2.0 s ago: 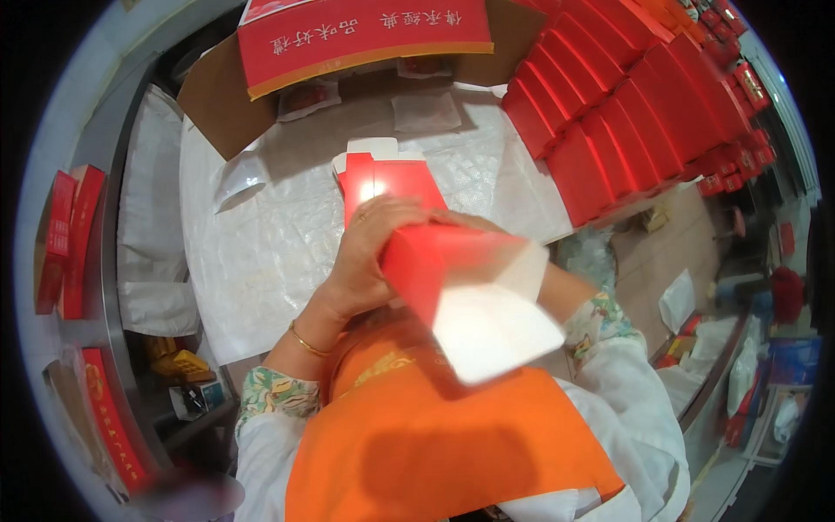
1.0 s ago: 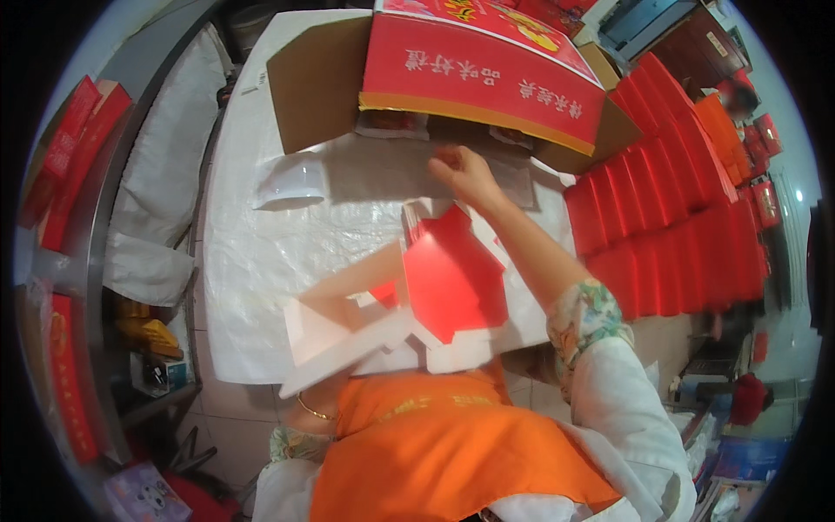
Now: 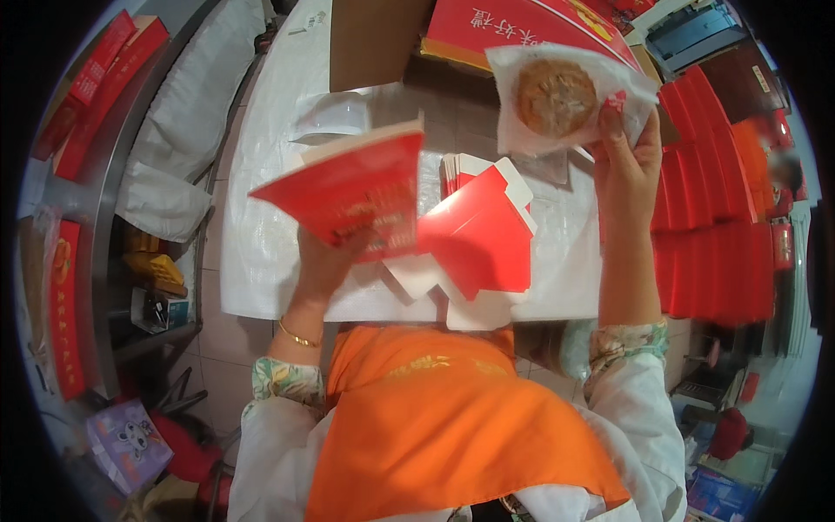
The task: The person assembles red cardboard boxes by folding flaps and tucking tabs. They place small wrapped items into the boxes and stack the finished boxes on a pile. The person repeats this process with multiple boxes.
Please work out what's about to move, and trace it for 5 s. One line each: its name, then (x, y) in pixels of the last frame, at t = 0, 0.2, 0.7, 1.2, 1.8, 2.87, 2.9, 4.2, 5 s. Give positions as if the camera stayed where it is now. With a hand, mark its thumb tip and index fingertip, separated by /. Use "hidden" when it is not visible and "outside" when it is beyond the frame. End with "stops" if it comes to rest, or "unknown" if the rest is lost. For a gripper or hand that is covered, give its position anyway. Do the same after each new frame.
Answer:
small red folding box: (355, 196) (374, 200) (346, 253) (444, 242) (464, 303) (509, 330) (509, 330) (507, 331) (495, 317)
wrapped mooncake: (558, 98) (515, 102) (521, 138) (524, 178) (526, 229) stops
left hand: (379, 234)/(363, 201) (371, 229)/(356, 199) (357, 256)/(337, 220) (431, 259)/(454, 265) (444, 300)/(441, 260) (503, 298)/(512, 267) (505, 300)/(513, 268) (505, 305)/(516, 267) (479, 273)/(488, 259)
right hand: (604, 115)/(609, 88) (576, 124)/(599, 76) (560, 154)/(564, 132) (518, 194)/(499, 151) (487, 298)/(506, 258) (550, 300)/(545, 280) (551, 299)/(546, 280) (538, 304)/(522, 281) (537, 294)/(547, 253)

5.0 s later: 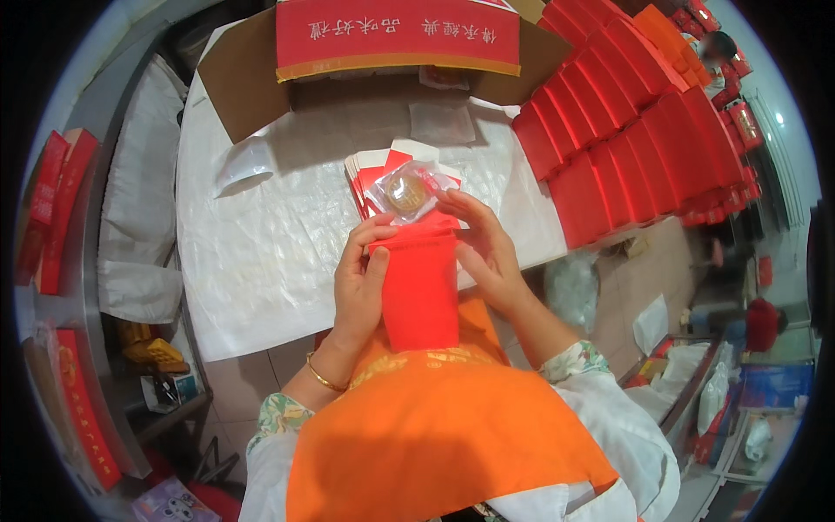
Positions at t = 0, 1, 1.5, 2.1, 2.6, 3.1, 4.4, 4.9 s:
small red folding box: (419, 284) (422, 284) (418, 284) (397, 257) (343, 254) (356, 293) (375, 262) (384, 291)
wrapped mooncake: (407, 193) (407, 193) (407, 193) (407, 193) (407, 193) (397, 193) (506, 158) (493, 250)
left hand: (384, 249)/(392, 233) (385, 250)/(394, 229) (380, 248)/(389, 231) (339, 198)/(365, 183) (364, 276)/(352, 240) (348, 287)/(327, 262) (373, 296)/(352, 255) (388, 322)/(383, 265)
right hand: (454, 248)/(446, 204) (453, 229)/(459, 233) (457, 250)/(441, 227) (418, 223)/(399, 172) (387, 264)/(382, 225) (412, 207)/(414, 152) (497, 166)/(489, 124) (437, 254)/(419, 218)

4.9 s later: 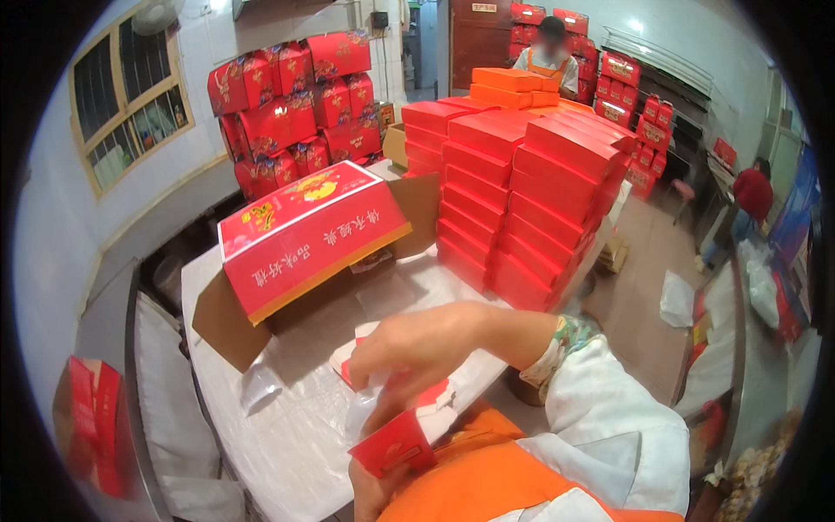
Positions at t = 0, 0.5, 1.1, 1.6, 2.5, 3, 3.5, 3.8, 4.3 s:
small red folding box: (395, 441) (404, 439) (341, 429) (325, 432) (325, 421) (323, 417) (319, 421) (316, 418) (333, 408)
left hand: (409, 460)/(387, 424) (410, 456)/(382, 431) (350, 437)/(308, 423) (338, 443)/(290, 432) (305, 437)/(297, 425) (305, 429)/(288, 422) (312, 431)/(291, 415) (302, 433)/(282, 417) (337, 430)/(285, 419)
right hand: (388, 408)/(367, 392) (377, 423)/(365, 410) (318, 366)/(307, 357) (352, 422)/(328, 389) (338, 412)/(331, 402) (330, 407)/(316, 380) (324, 410)/(311, 390) (333, 400)/(326, 374) (328, 375)/(307, 381)

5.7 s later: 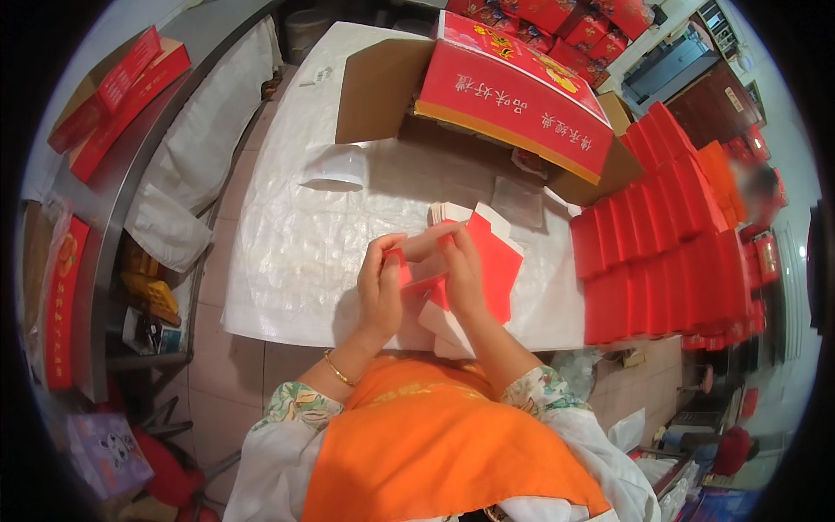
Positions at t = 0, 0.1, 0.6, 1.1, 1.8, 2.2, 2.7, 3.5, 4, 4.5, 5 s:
small red folding box: (424, 264) (421, 265) (447, 279) (462, 336) (483, 356) (493, 357) (496, 351) stops
left hand: (394, 262)/(399, 237) (397, 273)/(393, 235) (427, 278)/(397, 217) (441, 296)/(448, 295) (479, 311)/(480, 301) (497, 322)/(504, 312) (501, 321)/(509, 308) (508, 337)/(506, 289) (508, 338)/(504, 285) stops
right hand: (446, 240)/(432, 233) (447, 242)/(433, 235) (493, 230)/(471, 206) (507, 299)/(497, 290) (523, 325)/(506, 308) (519, 331)/(517, 309) (520, 326)/(524, 303) (526, 325)/(508, 305) stops

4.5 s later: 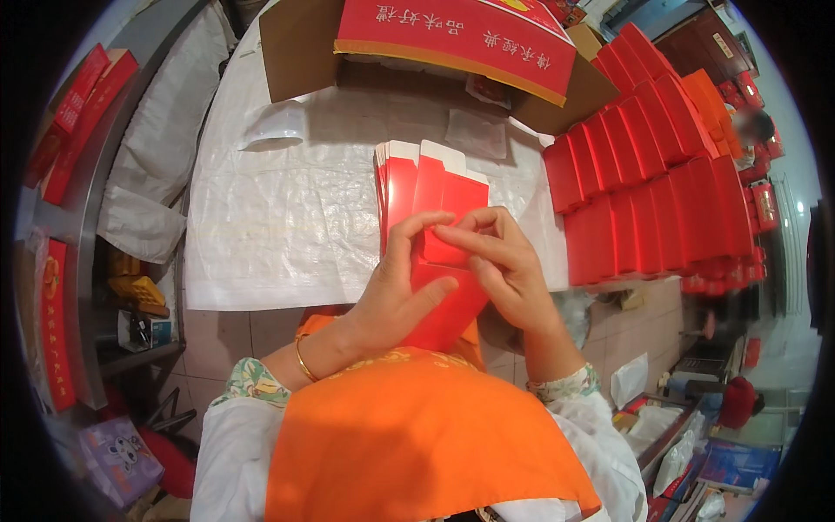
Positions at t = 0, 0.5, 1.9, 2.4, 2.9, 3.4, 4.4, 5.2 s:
small red folding box: (444, 290) (446, 293) (443, 296) (442, 296) (440, 297) (436, 297) (409, 271) (387, 225)
left hand: (453, 282)/(438, 215) (456, 285)/(444, 214) (449, 280)/(443, 207) (448, 278)/(458, 224) (434, 275)/(440, 242) (428, 273)/(432, 256) (390, 241)/(369, 203) (338, 203)/(318, 180)
right hand: (479, 262)/(442, 234) (472, 264)/(438, 237) (471, 267)/(460, 251) (476, 267)/(464, 252) (473, 267)/(462, 258) (463, 282)/(448, 257) (498, 259)/(489, 215) (405, 282)/(420, 231)

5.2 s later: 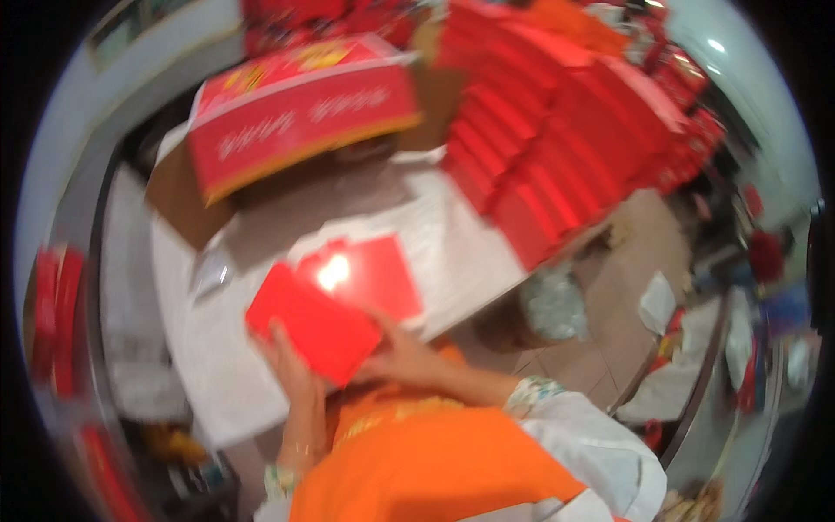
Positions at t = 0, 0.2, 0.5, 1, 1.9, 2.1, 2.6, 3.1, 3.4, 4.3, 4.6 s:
small red folding box: (313, 324) (332, 303) (319, 300) (329, 252) (536, 14) (563, 34) (568, 43) (607, 43) stops
left hand: (272, 322)/(254, 308) (294, 318)/(269, 291) (290, 312)/(283, 291) (297, 316)/(278, 289) (297, 347)/(270, 325) (303, 343)/(279, 322) (307, 331)/(290, 311) (307, 339)/(299, 319) (312, 338)/(306, 320) (313, 347)/(311, 333) (316, 348)/(315, 334)
right hand: (359, 357)/(353, 308) (366, 333)/(361, 287) (368, 355)/(359, 288) (365, 309)/(353, 236) (541, 39)/(561, 13) (575, 48)/(586, 29) (567, 44)/(577, 42) (548, 39)/(544, 28) (605, 100)/(599, 78) (615, 104)/(604, 75) (623, 105)/(612, 73)

